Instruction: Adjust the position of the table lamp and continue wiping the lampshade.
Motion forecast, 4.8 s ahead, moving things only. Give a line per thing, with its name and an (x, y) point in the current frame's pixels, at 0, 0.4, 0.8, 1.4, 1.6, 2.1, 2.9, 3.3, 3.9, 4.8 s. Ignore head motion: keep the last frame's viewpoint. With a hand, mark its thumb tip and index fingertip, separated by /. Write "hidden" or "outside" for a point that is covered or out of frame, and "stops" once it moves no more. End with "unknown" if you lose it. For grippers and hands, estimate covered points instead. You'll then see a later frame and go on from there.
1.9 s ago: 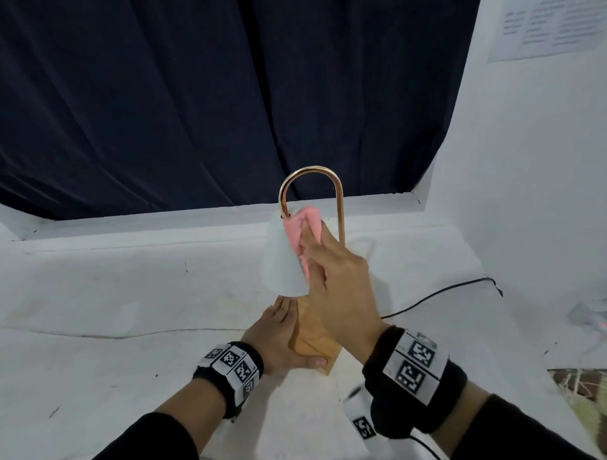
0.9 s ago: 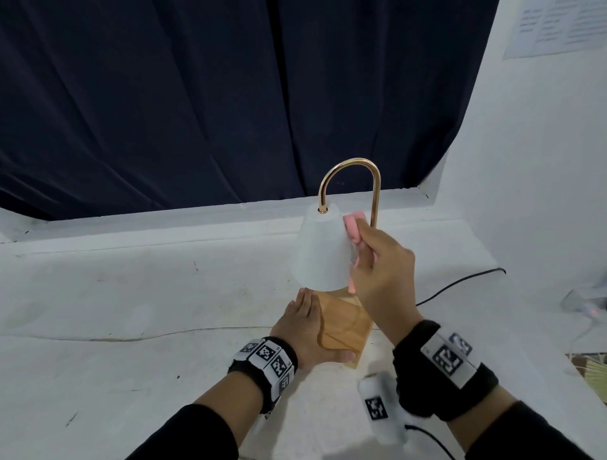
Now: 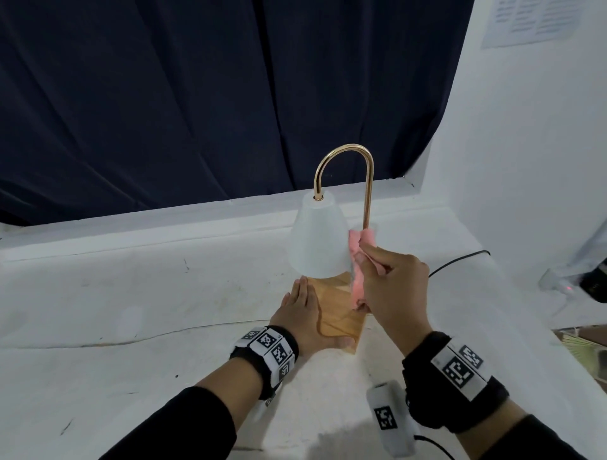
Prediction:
table lamp with white shade and wooden base: (324, 254) (325, 254) (326, 252) (344, 237) (342, 242) (348, 235) (354, 235) (367, 246) (376, 245) (380, 244)
pink cloth: (359, 256) (351, 214) (346, 233) (356, 237) (341, 183) (333, 244) (336, 233) (372, 180) (386, 204) (390, 227)
left hand: (352, 343)/(307, 281) (358, 340)/(308, 280) (337, 333)/(311, 279) (341, 320)/(325, 286) (338, 320)/(330, 288) (328, 323)/(327, 287) (341, 317)/(317, 267) (361, 318)/(319, 271) (364, 333)/(335, 281) (387, 339)/(348, 274)
right hand: (362, 254)/(355, 244) (347, 219)/(345, 199) (346, 246)/(345, 225) (348, 266)/(324, 250) (342, 211)/(316, 194) (324, 278)/(318, 277) (325, 268)/(319, 261) (362, 216)/(360, 222) (367, 235)/(353, 223) (400, 243)/(369, 239)

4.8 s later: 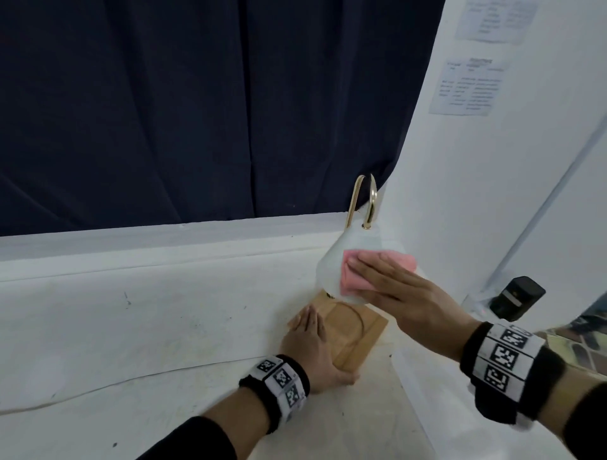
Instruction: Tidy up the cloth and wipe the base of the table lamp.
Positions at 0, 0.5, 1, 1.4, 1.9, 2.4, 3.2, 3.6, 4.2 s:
table lamp with white shade and wooden base: (349, 278) (319, 272) (327, 271) (327, 271) (327, 271) (327, 271) (316, 268) (317, 271) (327, 270)
pink cloth: (372, 267) (346, 303) (450, 321) (483, 359) (490, 393) (430, 323) (327, 264) (331, 349) (441, 328)
left hand: (357, 374)/(316, 307) (299, 357)/(303, 314) (430, 326)/(431, 339) (460, 336)/(464, 334) (467, 354)/(464, 352) (413, 309)/(404, 307) (307, 349)/(285, 310) (296, 346)/(284, 308) (433, 314)/(423, 303)
right hand: (383, 283)/(349, 276) (376, 316)/(332, 326) (458, 328)/(452, 319) (514, 349)/(496, 329) (487, 363)/(481, 338) (430, 351)/(426, 300) (333, 281)/(309, 256) (361, 338)/(331, 335) (430, 354)/(434, 289)

